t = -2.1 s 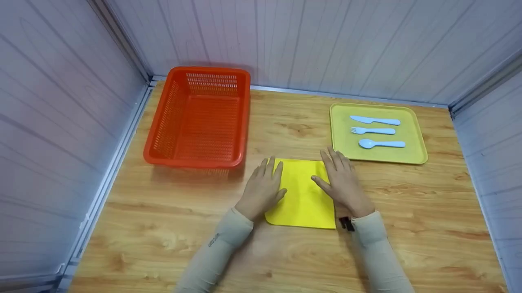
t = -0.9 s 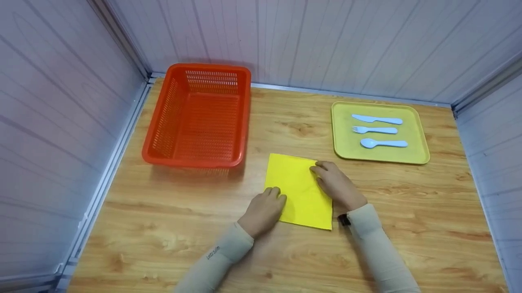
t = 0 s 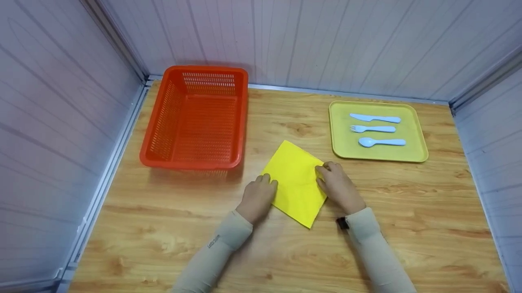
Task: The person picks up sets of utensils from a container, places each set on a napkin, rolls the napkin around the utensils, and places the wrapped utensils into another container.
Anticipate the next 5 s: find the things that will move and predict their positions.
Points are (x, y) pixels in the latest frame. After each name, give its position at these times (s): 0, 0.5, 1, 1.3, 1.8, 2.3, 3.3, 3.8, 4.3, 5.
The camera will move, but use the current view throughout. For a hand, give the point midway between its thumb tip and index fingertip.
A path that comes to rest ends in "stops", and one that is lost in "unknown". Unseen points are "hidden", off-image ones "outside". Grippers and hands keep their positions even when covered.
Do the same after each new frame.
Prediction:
light blue plastic spoon: (381, 142) (381, 142) (381, 142) (381, 142) (381, 142) (381, 142) (379, 139) (350, 133) (313, 150) (292, 158)
left hand: (267, 187) (273, 185) (273, 180) (272, 182) (282, 177) (327, 167) (337, 160) (309, 165) (280, 179) (275, 184)
right hand: (314, 172) (316, 173) (317, 176) (317, 176) (326, 169) (366, 143) (375, 138) (347, 134) (309, 149) (289, 155)

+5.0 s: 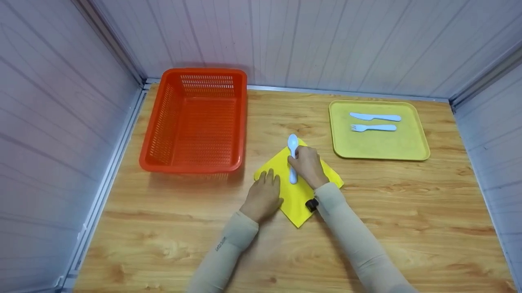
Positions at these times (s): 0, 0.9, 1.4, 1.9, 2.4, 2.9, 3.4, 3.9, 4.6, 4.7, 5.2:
light blue plastic fork: (374, 128) (374, 128) (374, 128) (374, 128) (374, 128) (374, 128) (372, 127) (367, 125) (330, 137) (325, 140) (309, 152)
left hand: (277, 186) (276, 186) (276, 186) (282, 179) (313, 170) (339, 163) (341, 162) (337, 159) (293, 163) (289, 165) (281, 174)
right hand: (290, 156) (288, 156) (289, 157) (294, 151) (330, 137) (364, 126) (368, 126) (364, 123) (328, 139) (323, 142) (307, 152)

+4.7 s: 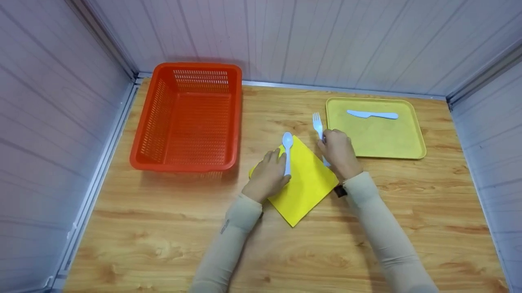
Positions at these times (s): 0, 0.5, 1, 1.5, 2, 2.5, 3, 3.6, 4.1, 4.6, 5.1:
light blue plastic fork: (321, 138) (305, 151) (300, 154) (296, 155) stops
left hand: (285, 164) (276, 173) (274, 178) (272, 178) (273, 178) (273, 179) (280, 176) (327, 166) (336, 163) (335, 164) (303, 169)
right hand: (319, 140) (303, 150) (297, 154) (294, 154) (291, 153) (292, 152) (299, 149) (355, 122) (370, 112) (374, 114) (369, 118)

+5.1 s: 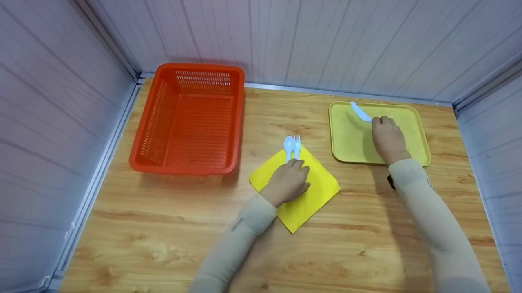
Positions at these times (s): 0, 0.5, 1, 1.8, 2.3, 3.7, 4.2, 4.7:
light blue plastic knife: (369, 120) (340, 144) (314, 159) (304, 164) stops
left hand: (304, 175) (274, 183) (272, 185) (272, 184) (272, 185) (269, 201) (269, 200) (267, 194)
right hand: (373, 124) (341, 148) (313, 161) (305, 163) (301, 160) (309, 204) (308, 202) (309, 197)

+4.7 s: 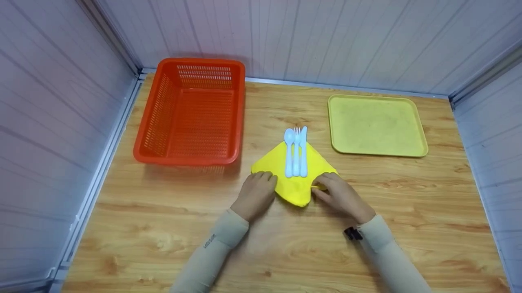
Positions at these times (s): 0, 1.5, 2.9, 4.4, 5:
yellow napkin: (295, 175) (295, 162) stops
left hand: (268, 184) (266, 162) (279, 164) (299, 175) (298, 175)
right hand: (310, 187) (317, 169) (308, 166) (311, 157) (315, 164)

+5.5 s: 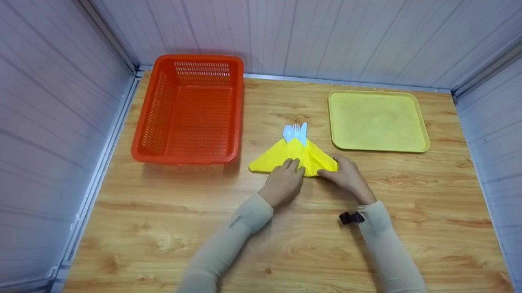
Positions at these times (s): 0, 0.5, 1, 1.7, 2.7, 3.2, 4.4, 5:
left hand: (298, 172) (298, 173) (299, 172) (297, 171) (281, 178) (288, 180) (282, 177) (262, 163)
right hand: (319, 165) (314, 162) (305, 159) (302, 159) (297, 165) (295, 164) (283, 164) (283, 165)

